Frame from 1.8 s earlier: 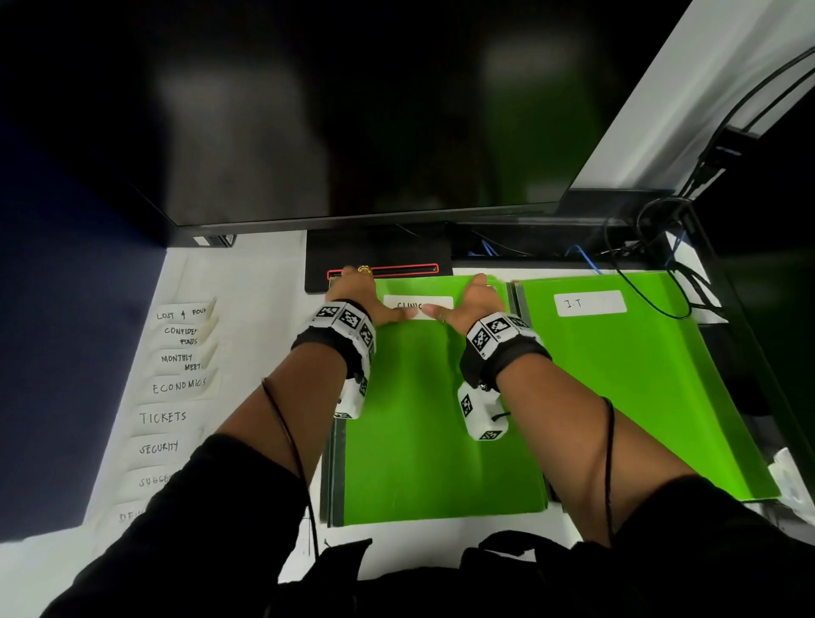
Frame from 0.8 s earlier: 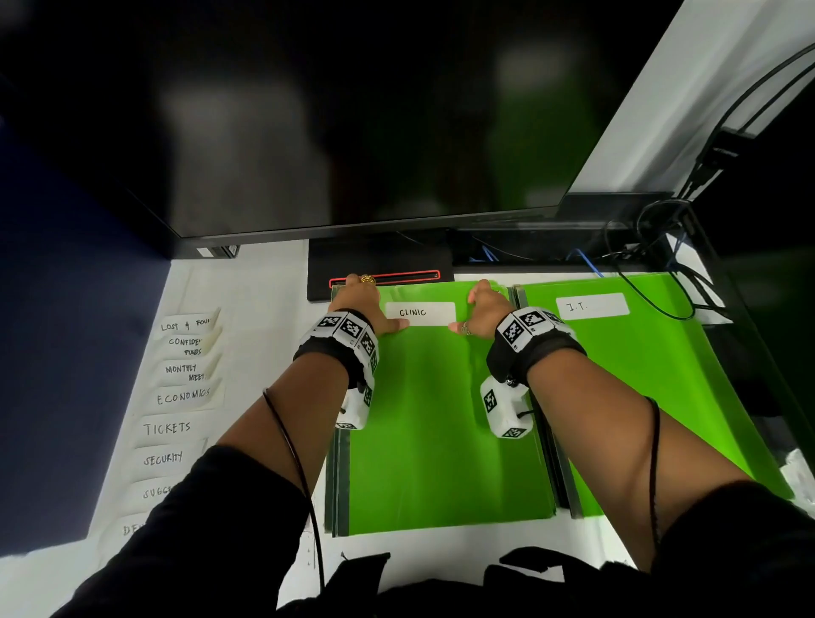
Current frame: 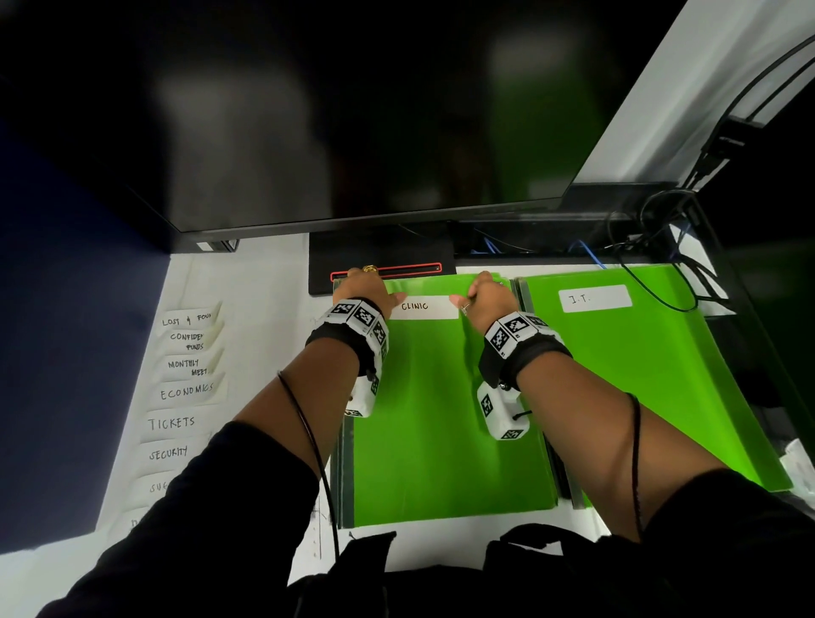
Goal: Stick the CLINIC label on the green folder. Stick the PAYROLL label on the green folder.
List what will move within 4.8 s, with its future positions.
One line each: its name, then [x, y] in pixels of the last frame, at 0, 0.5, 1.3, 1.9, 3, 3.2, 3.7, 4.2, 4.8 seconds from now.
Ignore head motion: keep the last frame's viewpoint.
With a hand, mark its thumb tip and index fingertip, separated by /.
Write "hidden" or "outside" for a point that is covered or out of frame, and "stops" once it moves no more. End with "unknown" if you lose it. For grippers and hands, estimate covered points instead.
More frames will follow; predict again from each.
green folder: [441, 395] [441, 395] [441, 395] [427, 371] [599, 372] [622, 376] [633, 375] stops
white CLINIC label: [424, 307] [424, 307] [424, 307] [410, 277] [567, 287] [592, 291] stops
left hand: [404, 293]/[366, 277] [415, 315]/[367, 283] [379, 312]/[337, 297] [352, 288]/[323, 261] [393, 405]/[405, 307] [393, 405]/[405, 307] [393, 402]/[388, 317] [268, 471]/[281, 374] [279, 467]/[286, 356]
right hand: [454, 296]/[474, 293] [436, 308]/[471, 293] [450, 314]/[465, 300] [454, 312]/[487, 268] [534, 364]/[537, 299] [556, 368]/[557, 300] [484, 327]/[488, 289] [305, 408]/[316, 407] [297, 416]/[302, 409]

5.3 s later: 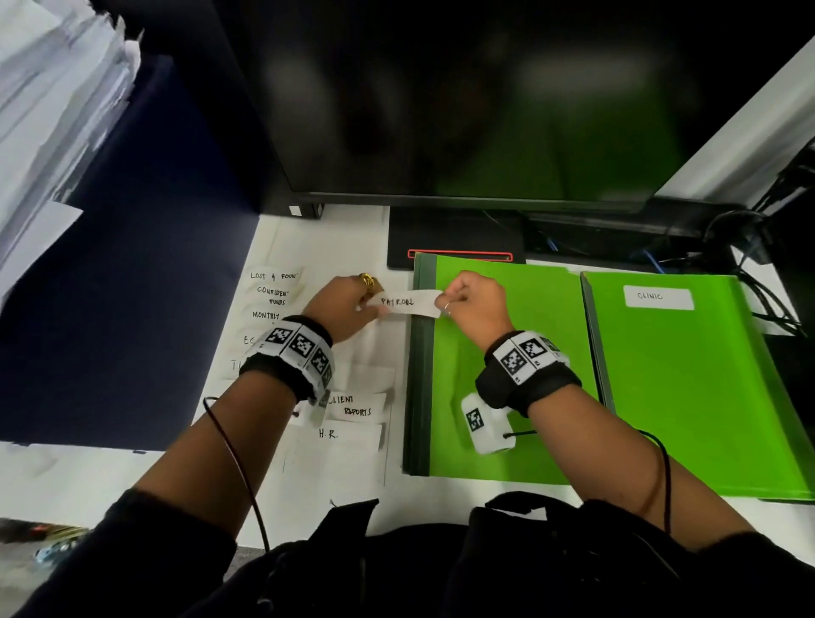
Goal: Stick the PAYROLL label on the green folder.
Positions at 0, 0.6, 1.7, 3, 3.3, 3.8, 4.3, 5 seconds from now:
white PAYROLL label: [406, 302] [496, 280] [501, 293] stops
left hand: [386, 305]/[379, 293] [469, 268]/[459, 275] [498, 279]/[458, 260] [496, 283]/[451, 258] [488, 298]/[455, 270] [492, 300]/[457, 275] [489, 280]/[453, 261] [497, 291]/[449, 264]
right hand: [437, 301]/[443, 300] [529, 289]/[518, 284] [527, 281]/[553, 279] [521, 280]/[556, 278] [519, 309]/[551, 283] [527, 288]/[549, 283] [525, 281]/[551, 281] [517, 297]/[544, 284]

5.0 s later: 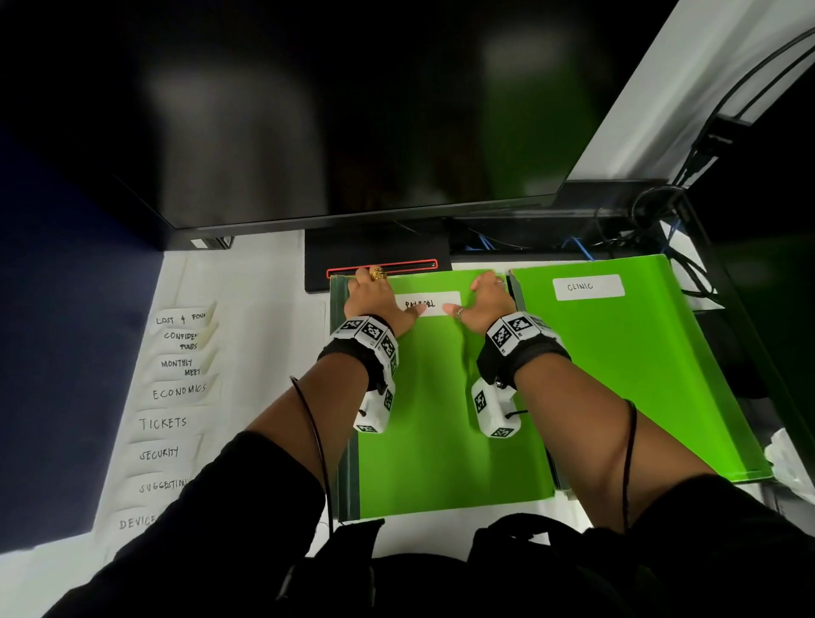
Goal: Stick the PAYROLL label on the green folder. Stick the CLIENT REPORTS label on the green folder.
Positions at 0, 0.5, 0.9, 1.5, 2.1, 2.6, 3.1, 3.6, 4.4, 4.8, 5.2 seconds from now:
green folder: [439, 387] [439, 387] [439, 387] [439, 387] [420, 380] [498, 376] [558, 369] [608, 370] [625, 371] stops
white PAYROLL label: [428, 303] [428, 303] [428, 303] [428, 303] [415, 292] [477, 291] [537, 288] [585, 293] [591, 289] stops
left hand: [423, 303]/[373, 278] [411, 285]/[376, 282] [399, 293]/[376, 283] [403, 334]/[350, 269] [341, 299]/[323, 294] [417, 344]/[386, 300] [381, 414]/[403, 316] [382, 415]/[403, 316] [375, 396]/[378, 310] [273, 452]/[296, 355] [284, 461]/[300, 357]
right hand: [445, 306]/[474, 288] [452, 287]/[482, 285] [461, 301]/[477, 287] [429, 305]/[472, 292] [431, 334]/[479, 294] [493, 325]/[535, 274] [491, 355]/[519, 307] [534, 355]/[548, 308] [464, 324]/[470, 289] [303, 401]/[317, 398] [305, 428]/[322, 419]

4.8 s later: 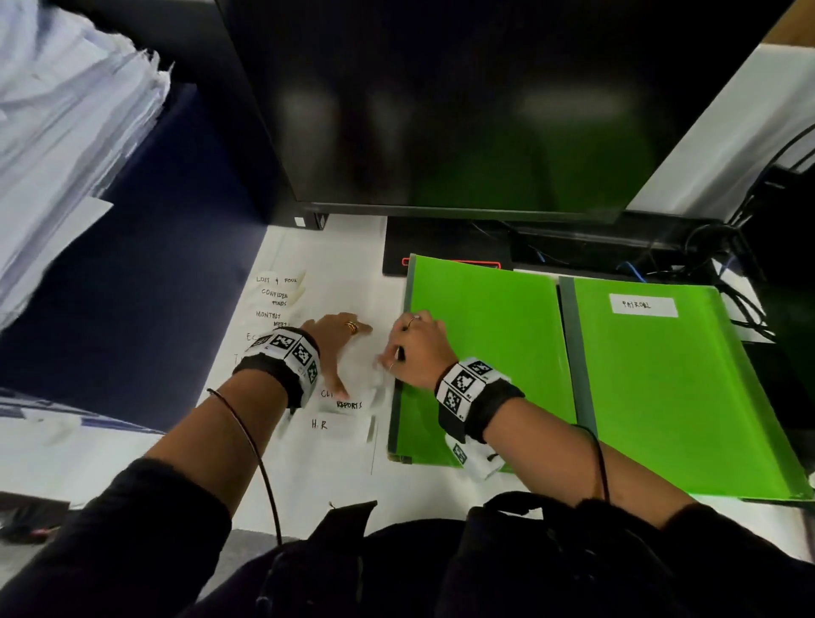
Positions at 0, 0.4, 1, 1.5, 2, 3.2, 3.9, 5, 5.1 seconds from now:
white CLIENT REPORTS label: [344, 399] [344, 399] [361, 340] [359, 358] [351, 355] [464, 291] [486, 294] stops
left hand: [342, 399]/[369, 324] [347, 411]/[371, 326] [357, 359]/[350, 307] [358, 385]/[351, 316] [365, 379]/[337, 300] [440, 283]/[431, 283] [461, 285]/[446, 263] [478, 298]/[435, 265] [472, 296]/[436, 267]
right hand: [377, 356]/[386, 358] [371, 383]/[384, 382] [386, 337]/[391, 333] [369, 343]/[382, 332] [361, 346]/[364, 347] [490, 288]/[491, 289] [509, 296]/[525, 280] [500, 293]/[532, 286] [502, 296]/[532, 283]

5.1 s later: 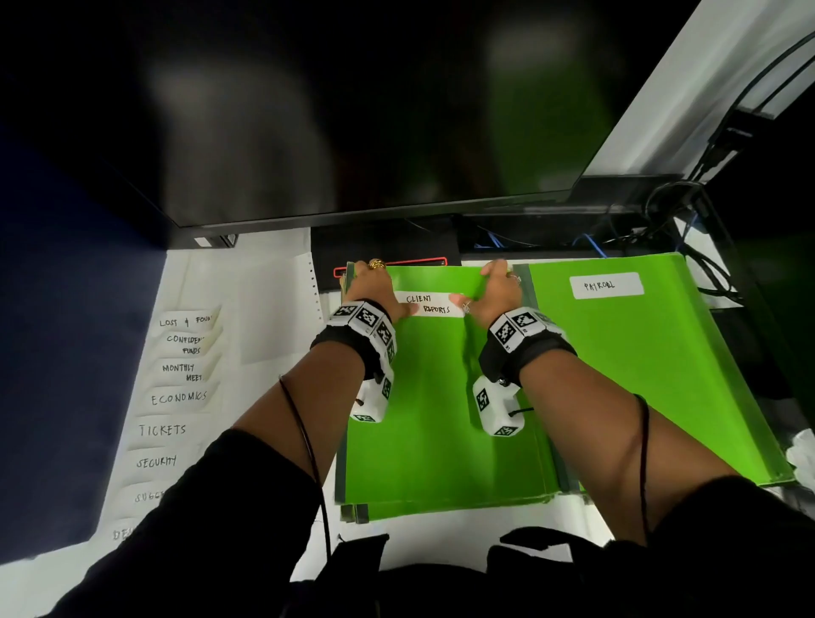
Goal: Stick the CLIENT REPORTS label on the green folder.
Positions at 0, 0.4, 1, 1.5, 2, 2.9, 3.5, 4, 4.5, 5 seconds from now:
green folder: [441, 378] [441, 378] [441, 378] [441, 378] [441, 378] [441, 378] [441, 378] [423, 379] [469, 356] [567, 353]
white CLIENT REPORTS label: [430, 305] [430, 305] [430, 305] [430, 305] [430, 305] [430, 305] [430, 305] [422, 297] [466, 271] [544, 285]
left hand: [418, 304]/[374, 273] [424, 309]/[379, 280] [430, 293]/[378, 291] [396, 290]/[377, 279] [413, 317]/[382, 283] [417, 292]/[380, 279] [404, 328]/[365, 274] [380, 309]/[343, 253] [410, 287]/[390, 261] [396, 397]/[402, 295]
right hand: [453, 298]/[484, 277] [457, 314]/[480, 274] [456, 289]/[488, 272] [458, 295]/[482, 276] [463, 313]/[488, 277] [455, 297]/[480, 280] [437, 339]/[469, 292] [437, 353]/[473, 292] [495, 324]/[537, 278] [483, 366]/[521, 306]

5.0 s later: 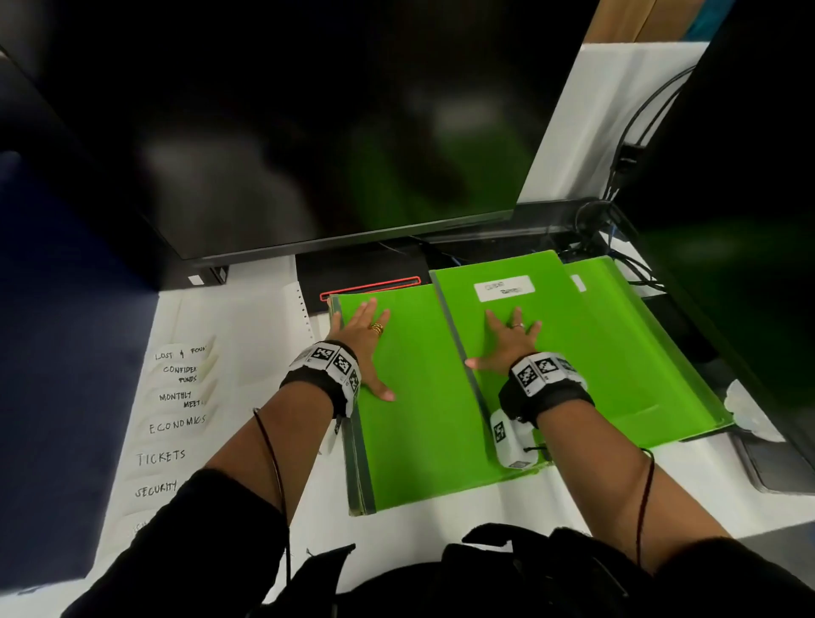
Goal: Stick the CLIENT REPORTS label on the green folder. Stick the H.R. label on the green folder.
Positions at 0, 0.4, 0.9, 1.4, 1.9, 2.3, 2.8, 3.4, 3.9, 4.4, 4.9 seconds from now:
green folder: [532, 342] [586, 354] [593, 351] stops
white CLIENT REPORTS label: [504, 288] [550, 288] stops
white H.R. label: hidden hidden hidden [293, 437] [294, 425] [345, 337] [416, 301] [411, 308] stops
left hand: [389, 399]/[385, 309] [391, 399]/[385, 308] [381, 375]/[373, 306] [297, 409]/[299, 358] [294, 407]/[299, 356] [318, 314]/[320, 316] [390, 295]/[383, 314] [386, 306]/[373, 297] [389, 311]/[370, 297] [402, 300]/[367, 306] [381, 312]/[370, 309]
right hand: [463, 364]/[489, 310] [512, 362]/[537, 309] [437, 330]/[432, 308] [309, 415]/[319, 399] [324, 389]/[304, 397] [370, 330]/[364, 330] [441, 299]/[435, 288] [441, 302]/[443, 307] [437, 308]/[442, 313] [426, 298]/[463, 299] [438, 318]/[456, 303]

